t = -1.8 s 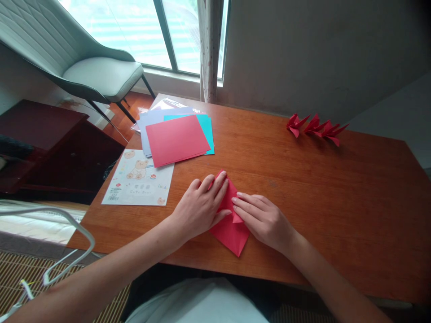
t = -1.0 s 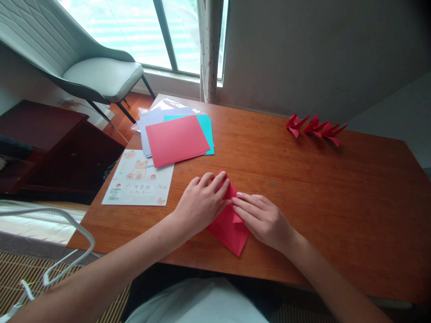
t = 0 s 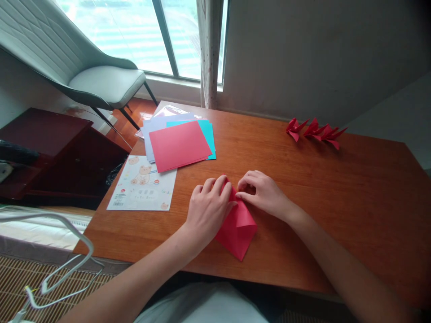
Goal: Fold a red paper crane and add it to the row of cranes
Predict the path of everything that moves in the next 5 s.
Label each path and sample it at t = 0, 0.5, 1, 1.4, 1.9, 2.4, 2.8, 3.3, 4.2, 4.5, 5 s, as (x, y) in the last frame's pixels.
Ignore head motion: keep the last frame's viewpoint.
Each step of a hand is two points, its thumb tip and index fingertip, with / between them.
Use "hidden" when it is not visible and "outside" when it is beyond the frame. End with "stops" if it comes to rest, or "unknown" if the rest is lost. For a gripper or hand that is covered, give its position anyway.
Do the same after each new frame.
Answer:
red origami paper with creases: (235, 223) (235, 220) (235, 220) (235, 219) (235, 220) (236, 220) (236, 219) (236, 220) (230, 216) (234, 212) (230, 207)
left hand: (233, 200)/(230, 186) (233, 199)/(223, 190) (232, 199)/(224, 190) (232, 198)/(223, 190) (233, 199)/(224, 191) (232, 199)/(223, 190) (233, 200)/(224, 192) (234, 200)/(224, 191) (200, 197)/(202, 195) (215, 197)/(212, 189) (216, 188)/(213, 172)
right hand: (238, 193)/(241, 192) (237, 194)/(243, 193) (224, 176)/(232, 175) (223, 170)/(230, 171) (235, 191)/(243, 186) (219, 162)/(225, 162) (236, 192)/(244, 184) (232, 184)/(240, 179) (240, 193)/(239, 184) (251, 187)/(246, 182) (233, 200)/(225, 188)

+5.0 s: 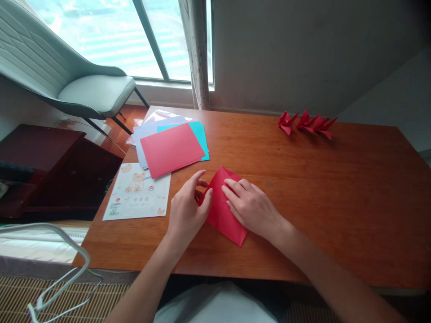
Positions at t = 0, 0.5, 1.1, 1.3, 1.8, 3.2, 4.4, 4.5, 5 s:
red origami paper with creases: (226, 207) (228, 210) (227, 210) (229, 211) (231, 212) stops
left hand: (211, 190)/(206, 173) (218, 204)/(222, 182) (211, 206)/(215, 185) (213, 212)/(224, 190) (216, 216)/(229, 193) (222, 220)/(231, 199) stops
right hand: (229, 200)/(220, 188) (225, 196)/(219, 180) (229, 194)/(222, 182) (229, 194)/(222, 182) (228, 190)/(223, 173) (231, 189)/(223, 174) (229, 184)/(223, 169) (232, 183)/(223, 169) (234, 183)/(223, 169)

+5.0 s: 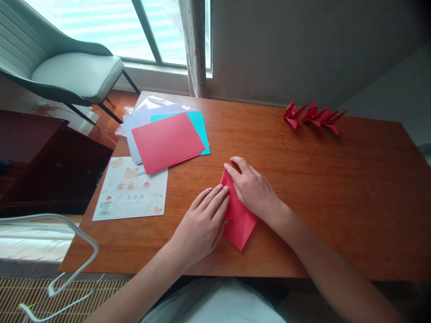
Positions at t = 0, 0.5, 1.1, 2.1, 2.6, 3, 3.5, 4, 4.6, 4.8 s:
red origami paper with creases: (236, 211) (236, 211) (236, 211) (238, 211) (239, 210) (241, 206) (242, 205) (241, 208) (241, 203) (241, 203)
right hand: (236, 179)/(225, 164) (237, 180)/(225, 164) (237, 179)/(225, 165) (220, 182)/(224, 167) (221, 178)/(225, 168) (226, 161)/(233, 161) (223, 171)/(226, 154) (217, 187)/(217, 154) (224, 161)/(222, 138) (224, 159)/(221, 144)

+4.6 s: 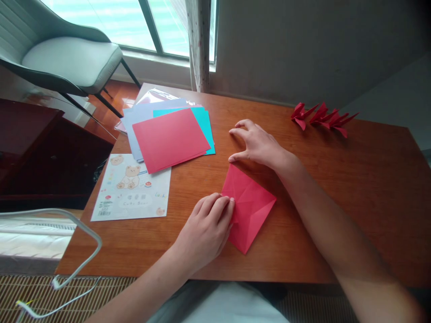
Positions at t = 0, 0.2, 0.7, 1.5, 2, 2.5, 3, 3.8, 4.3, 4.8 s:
red origami paper with creases: (247, 206) (246, 206) (246, 207) (236, 227) (233, 230) (227, 228) (231, 220) (233, 211) (234, 209) (236, 226)
left hand: (230, 222)/(235, 201) (230, 222)/(235, 201) (229, 222)/(235, 202) (215, 205)/(221, 200) (213, 205)/(216, 189) (214, 210)/(212, 189) (211, 203)/(207, 189) (209, 203)/(192, 172) (224, 212)/(220, 211) (208, 261)/(217, 212)
right hand: (229, 161)/(228, 137) (229, 159)/(226, 143) (229, 164)/(226, 141) (255, 205)/(252, 195) (260, 208)/(257, 201) (256, 209)/(250, 203) (262, 206)/(257, 201) (259, 212)/(258, 203) (259, 209)/(257, 196) (263, 211)/(260, 196)

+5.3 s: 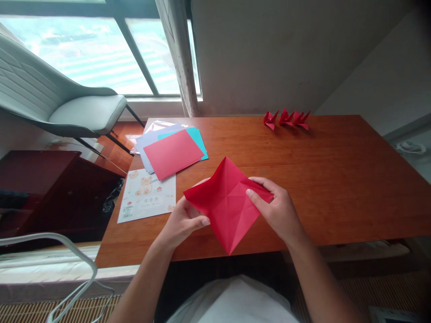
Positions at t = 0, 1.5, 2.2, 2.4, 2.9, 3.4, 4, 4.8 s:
red origami paper with creases: (227, 203) (229, 203) (230, 203) (232, 202) (233, 206) (235, 209) (239, 208) (239, 206)
left hand: (213, 219)/(213, 192) (215, 218)/(211, 198) (216, 213)/(211, 182) (217, 211)/(214, 185) (219, 209)/(218, 190) (222, 211)/(221, 198) (223, 212)/(222, 191) (224, 213)/(222, 187)
right hand: (248, 190)/(246, 182) (249, 192)/(244, 183) (247, 194)/(243, 183) (250, 196)/(244, 181) (265, 227)/(245, 185) (253, 234)/(244, 184) (254, 224)/(246, 191) (256, 226)/(249, 178)

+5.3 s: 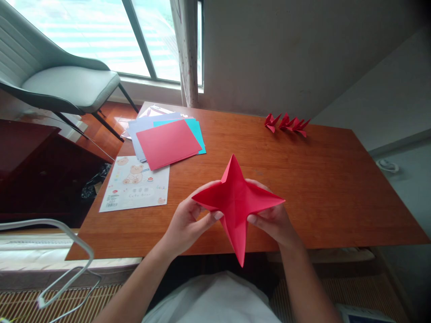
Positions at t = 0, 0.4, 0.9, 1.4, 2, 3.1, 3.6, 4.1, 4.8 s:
red origami paper with creases: (236, 205) (236, 203) (235, 196) (233, 190) (231, 190) (230, 202) (232, 198) (235, 189) (237, 188)
left hand: (222, 212)/(221, 186) (223, 213)/(222, 184) (225, 209)/(223, 182) (225, 210)/(224, 183) (220, 206)/(218, 180) (220, 210)/(223, 187) (220, 209)/(226, 184) (218, 203)/(220, 180) (218, 204)/(221, 180)
right hand: (246, 218)/(246, 182) (244, 217)/(246, 184) (243, 199)/(244, 177) (240, 191)/(241, 176) (236, 201)/(236, 176) (238, 212)/(234, 185) (242, 209)/(236, 181) (255, 193)/(252, 177) (274, 182)/(264, 176)

